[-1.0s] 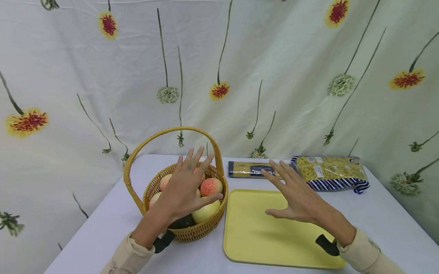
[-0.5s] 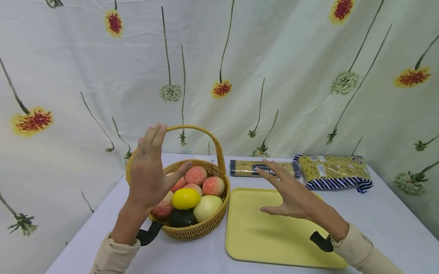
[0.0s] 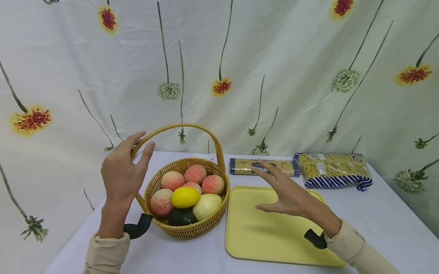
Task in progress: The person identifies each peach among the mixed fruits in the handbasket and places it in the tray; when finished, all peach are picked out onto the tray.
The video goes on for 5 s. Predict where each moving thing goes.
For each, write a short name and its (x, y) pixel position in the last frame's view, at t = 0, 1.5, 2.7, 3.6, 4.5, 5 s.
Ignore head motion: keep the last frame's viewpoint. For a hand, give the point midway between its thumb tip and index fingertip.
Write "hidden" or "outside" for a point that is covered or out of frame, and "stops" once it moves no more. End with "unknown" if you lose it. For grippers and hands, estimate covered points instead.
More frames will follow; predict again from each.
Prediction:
left hand: (141, 137) (133, 144) stops
right hand: (245, 187) (211, 179) (199, 179) (197, 182) stops

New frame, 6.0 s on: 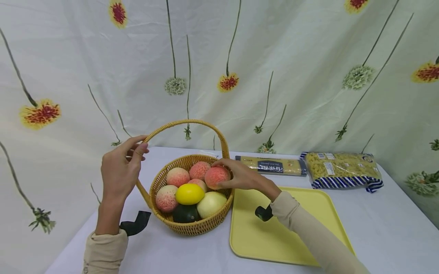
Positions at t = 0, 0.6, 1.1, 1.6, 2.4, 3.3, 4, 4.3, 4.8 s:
pink and cream peach: (217, 177) (225, 175) (233, 177) (244, 177) (251, 186) (254, 190) stops
right hand: (205, 175) (214, 172) (222, 175) (231, 173) (240, 183) (241, 186) stops

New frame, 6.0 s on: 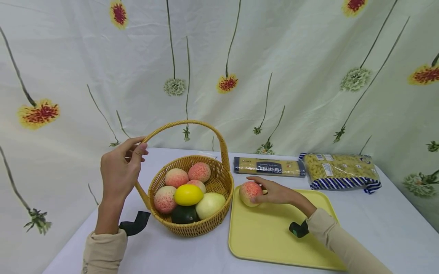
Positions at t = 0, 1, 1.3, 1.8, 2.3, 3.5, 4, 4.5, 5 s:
right hand: (240, 187) (227, 177) (222, 179) (210, 179) (199, 184) (189, 184) (186, 180) (185, 183) (185, 186)

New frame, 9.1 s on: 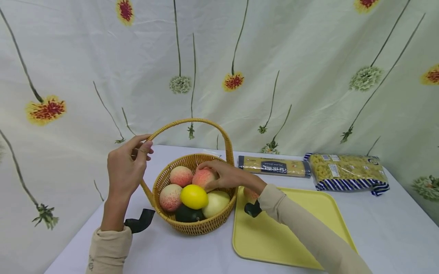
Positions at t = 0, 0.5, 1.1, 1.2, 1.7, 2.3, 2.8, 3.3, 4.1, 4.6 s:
pink and cream peach: (204, 180) (215, 176) (219, 177) (220, 177) (225, 179) (236, 179) (248, 179) (257, 183) (276, 186) (283, 191)
right hand: (193, 178) (204, 172) (210, 172) (210, 173) (215, 174) (226, 175) (238, 174) (247, 178) (266, 181) (272, 186)

